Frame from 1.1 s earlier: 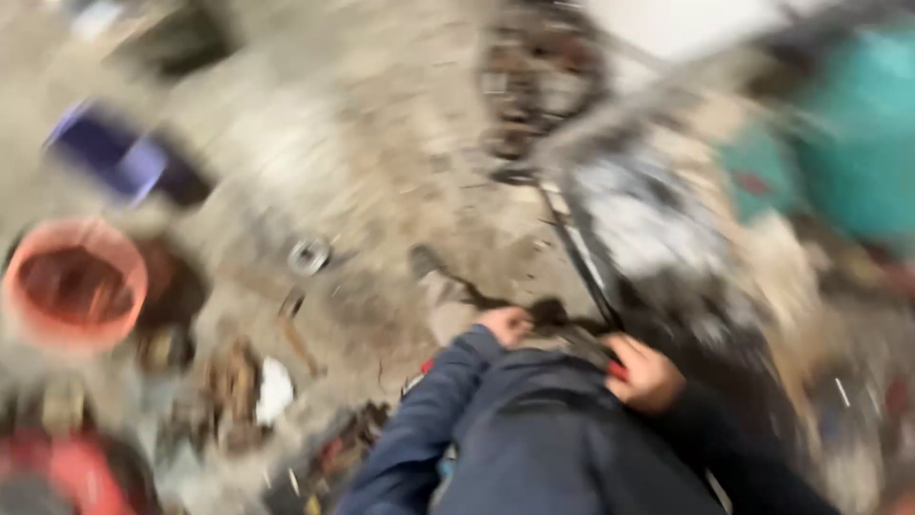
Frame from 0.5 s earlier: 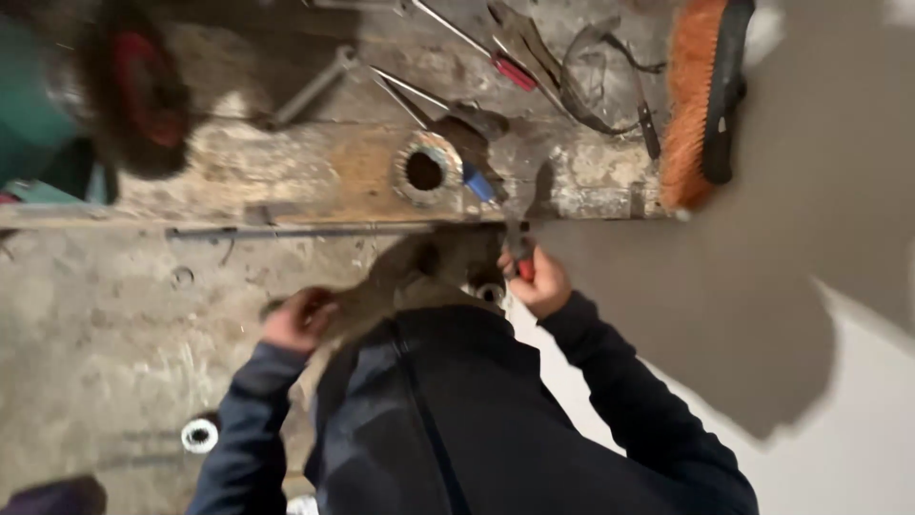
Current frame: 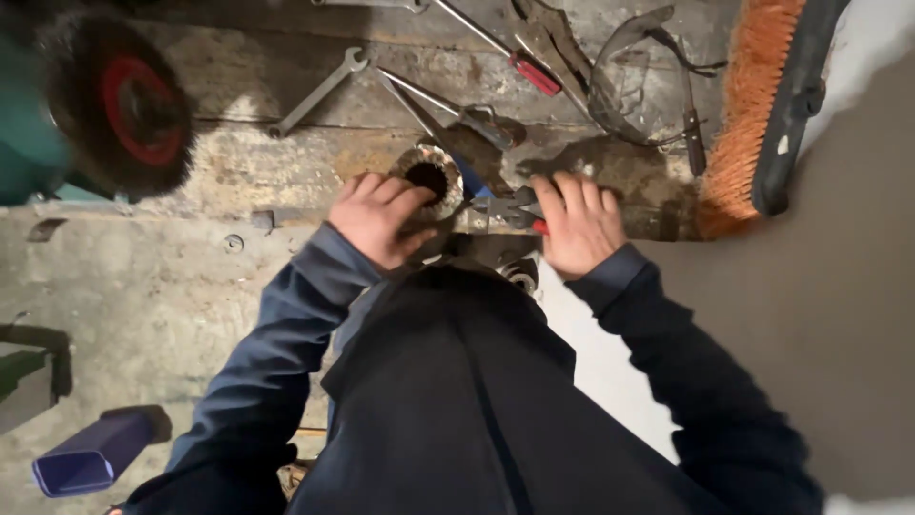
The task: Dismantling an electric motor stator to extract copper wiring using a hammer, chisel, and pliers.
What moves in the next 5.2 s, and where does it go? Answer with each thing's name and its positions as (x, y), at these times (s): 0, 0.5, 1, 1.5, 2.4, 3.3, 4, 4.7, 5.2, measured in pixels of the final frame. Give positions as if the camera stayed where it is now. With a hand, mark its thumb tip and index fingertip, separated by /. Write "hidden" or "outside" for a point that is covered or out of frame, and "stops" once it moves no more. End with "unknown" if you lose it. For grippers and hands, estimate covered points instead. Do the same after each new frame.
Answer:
red-handled pliers: (532, 217) (506, 185) (517, 172) (514, 180) (507, 201) (500, 201) (504, 208) (501, 197) (515, 197)
motor stator with copper windings: (427, 180) (441, 194) (438, 191) (434, 189) (438, 193) (442, 194) (442, 194) (462, 176) (466, 174)
left hand: (429, 234)/(428, 194) (412, 225)/(422, 189) (435, 222)/(427, 193) (439, 219)/(430, 192) (434, 225)/(405, 140) (434, 229)/(407, 144) (434, 229)/(408, 143) (461, 208)/(421, 105) (465, 205)/(431, 104)
right hand: (549, 227)/(537, 179) (529, 186)/(502, 146) (528, 175)/(504, 145) (525, 177)/(497, 145) (516, 206)/(504, 169) (514, 206)/(497, 163) (519, 211)/(508, 175) (526, 211)/(509, 156) (535, 218)/(520, 165)

